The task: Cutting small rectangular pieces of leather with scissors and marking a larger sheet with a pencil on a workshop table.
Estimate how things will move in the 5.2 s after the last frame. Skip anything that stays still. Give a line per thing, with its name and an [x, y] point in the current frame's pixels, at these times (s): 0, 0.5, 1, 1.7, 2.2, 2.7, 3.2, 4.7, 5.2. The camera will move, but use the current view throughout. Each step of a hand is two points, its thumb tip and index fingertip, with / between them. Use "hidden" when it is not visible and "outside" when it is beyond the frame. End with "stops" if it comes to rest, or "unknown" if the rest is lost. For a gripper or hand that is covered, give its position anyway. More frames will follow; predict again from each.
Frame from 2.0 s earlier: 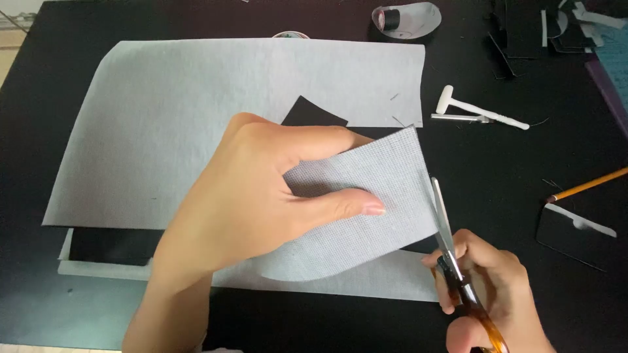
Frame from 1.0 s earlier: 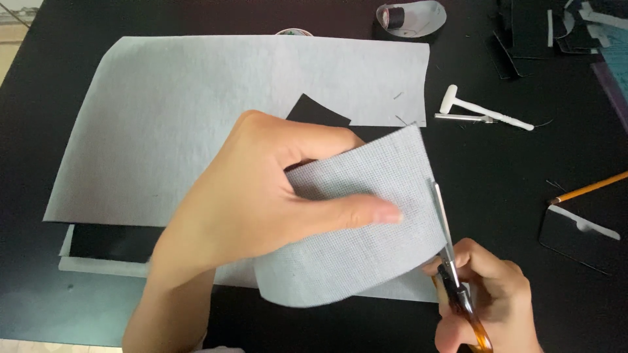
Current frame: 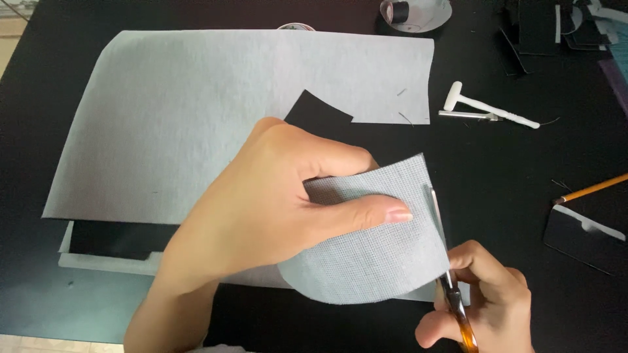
orange-handled scissors: [449, 277] [450, 284] [452, 274] [450, 260] [448, 260] [526, 138] [418, 172] [528, 134] [527, 133]
black leather rectangle with grey backing: [368, 233] [362, 256] [363, 260] [365, 266] [353, 266] [376, 168] [355, 120] [348, 137] [361, 129]
left hand: [406, 213]/[296, 188] [409, 220]/[308, 196] [418, 214]/[309, 198] [419, 218]/[320, 214] [415, 220]/[318, 205] [380, 132]/[317, 132] [341, 97]/[343, 77] [320, 163]/[321, 149] [327, 115]/[328, 115]
right hand: [414, 330]/[439, 287] [422, 332]/[433, 287] [403, 329]/[441, 291] [415, 321]/[435, 285] [397, 295]/[438, 285] [504, 162]/[484, 157] [418, 207]/[426, 170] [530, 163]/[562, 142] [529, 161]/[553, 145]

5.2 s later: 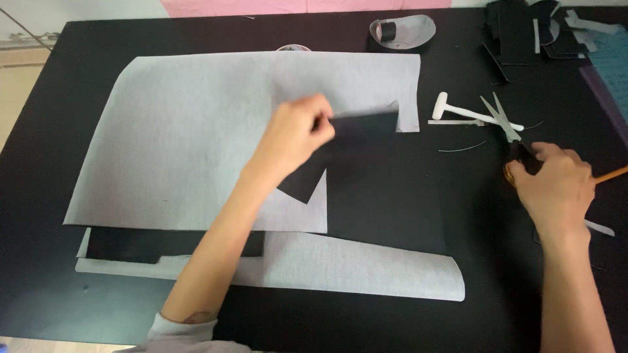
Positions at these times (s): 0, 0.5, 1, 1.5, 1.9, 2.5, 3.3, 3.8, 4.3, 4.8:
orange-handled scissors: [512, 136] [513, 138] [505, 137] [511, 132] [481, 139] [459, 151] [579, 144] [586, 140] [550, 138] [483, 138]
black leather rectangle with grey backing: [353, 135] [320, 139] [324, 134] [350, 153] [391, 166] [397, 179] [502, 119] [487, 123] [445, 170] [373, 200]
black leather rectangle with grey backing: [306, 176] [306, 176] [306, 176] [306, 176] [306, 176] [308, 151] [355, 192] [359, 187] [353, 188] [357, 164]
left hand: [322, 124]/[323, 124] [324, 115]/[312, 126] [325, 108]/[281, 123] [355, 135]/[343, 144] [338, 131]/[316, 128] [299, 129]/[295, 128] [332, 150]/[331, 154] [331, 175]/[340, 176] [348, 178]/[348, 168] [353, 181]/[360, 162]
right hand: [516, 162]/[538, 147] [516, 159]/[532, 152] [515, 155]/[534, 139] [470, 160]/[466, 135] [437, 172]/[455, 150] [432, 178]/[445, 159] [552, 136]/[589, 121] [537, 146]/[568, 126] [494, 167]/[515, 139] [468, 164]/[485, 141]

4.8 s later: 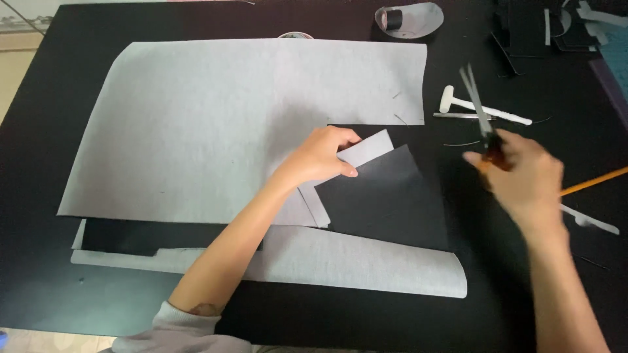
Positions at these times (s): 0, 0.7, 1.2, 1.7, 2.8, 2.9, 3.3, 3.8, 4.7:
orange-handled scissors: [488, 132] [508, 138] stops
black leather rectangle with grey backing: [373, 194] [398, 162] [451, 44] [381, 78] [386, 130] [386, 129] [385, 127] [383, 128] [382, 133]
black leather rectangle with grey backing: [358, 157] [364, 136] [345, 79] [318, 67] [388, 109] [387, 108] [387, 104] [385, 102] [385, 100]
left hand: [354, 175]/[361, 155] [372, 152]/[378, 148] [324, 87]/[328, 79] [339, 80]/[329, 68] [346, 128]/[346, 105] [344, 126]/[345, 107] [336, 120]/[340, 102] [342, 133]/[338, 116] [350, 138]/[346, 119]
right hand: [472, 158]/[490, 135] [440, 155]/[451, 109] [491, 79]/[529, 78] [401, 119]/[445, 86] [440, 117]/[426, 115] [444, 117]/[427, 118] [446, 114]/[420, 115] [430, 120]/[422, 124] [427, 125]/[423, 126]

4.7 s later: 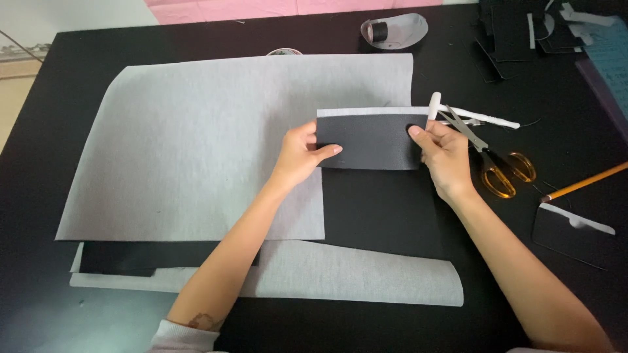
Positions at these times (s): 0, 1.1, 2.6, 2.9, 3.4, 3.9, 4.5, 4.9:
black leather rectangle with grey backing: [371, 142] [370, 137] [374, 138] [373, 138] [375, 133] [376, 132] stops
black leather rectangle with grey backing: [371, 111] [369, 111] [374, 106] [374, 112] [377, 121] [377, 133] [378, 123] [382, 107]
left hand: [339, 149]/[334, 130] [338, 140]/[328, 119] [321, 133]/[321, 127] [329, 144]/[325, 138] [329, 141]/[326, 136] [312, 121]/[329, 117] [330, 137]/[326, 129] [339, 142]/[336, 131]

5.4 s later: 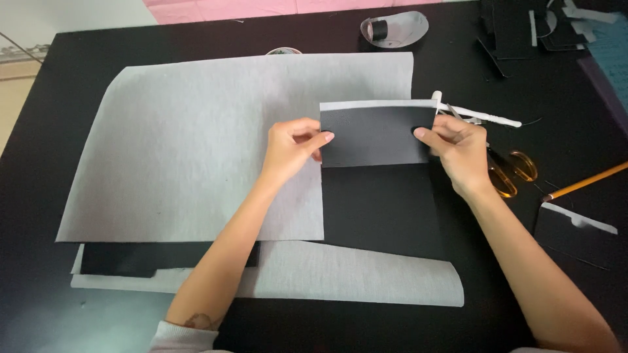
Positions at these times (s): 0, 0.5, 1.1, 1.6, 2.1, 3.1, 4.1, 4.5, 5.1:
black leather rectangle with grey backing: [377, 136] [374, 143] [375, 145] [376, 132] [375, 134] [367, 161] [377, 183] stops
black leather rectangle with grey backing: [377, 104] [374, 112] [375, 113] [376, 99] [376, 101] [353, 117] [360, 102] [352, 106] [351, 54]
left hand: [328, 138]/[328, 135] [327, 130]/[321, 123] [327, 131]/[323, 126] [331, 145]/[331, 138] [328, 138]/[325, 137] [301, 110]/[301, 103] [349, 127]/[349, 119] [304, 90]/[308, 98] [290, 63]/[256, 74]
right hand: [421, 136]/[423, 130] [417, 140]/[419, 134] [418, 134]/[419, 132] [408, 132]/[411, 128] [415, 143]/[418, 136] [399, 163]/[403, 103] [385, 113]/[370, 91] [386, 134]/[383, 117] [408, 97]/[414, 105]

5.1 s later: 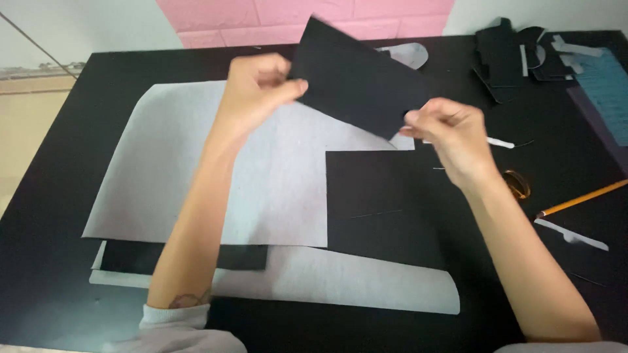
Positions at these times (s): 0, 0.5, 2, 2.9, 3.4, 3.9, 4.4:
orange-handled scissors: [512, 182] [512, 182] [481, 166] [475, 177] [474, 178] [478, 170] [460, 157]
black leather rectangle with grey backing: [358, 78] [378, 107] [342, 40] [340, 91] [334, 80] [332, 72] [335, 72]
left hand: [306, 85]/[276, 92] [325, 113]/[322, 117] [286, 24]/[326, 15] [340, 94]/[332, 49] [345, 100]/[338, 45] [344, 95]/[349, 65] [351, 103]/[352, 57]
right hand: [407, 116]/[413, 124] [436, 106]/[434, 106] [483, 190]/[492, 179] [499, 204]/[501, 171] [488, 203]/[499, 181] [487, 197]/[496, 184] [458, 208]/[433, 182]

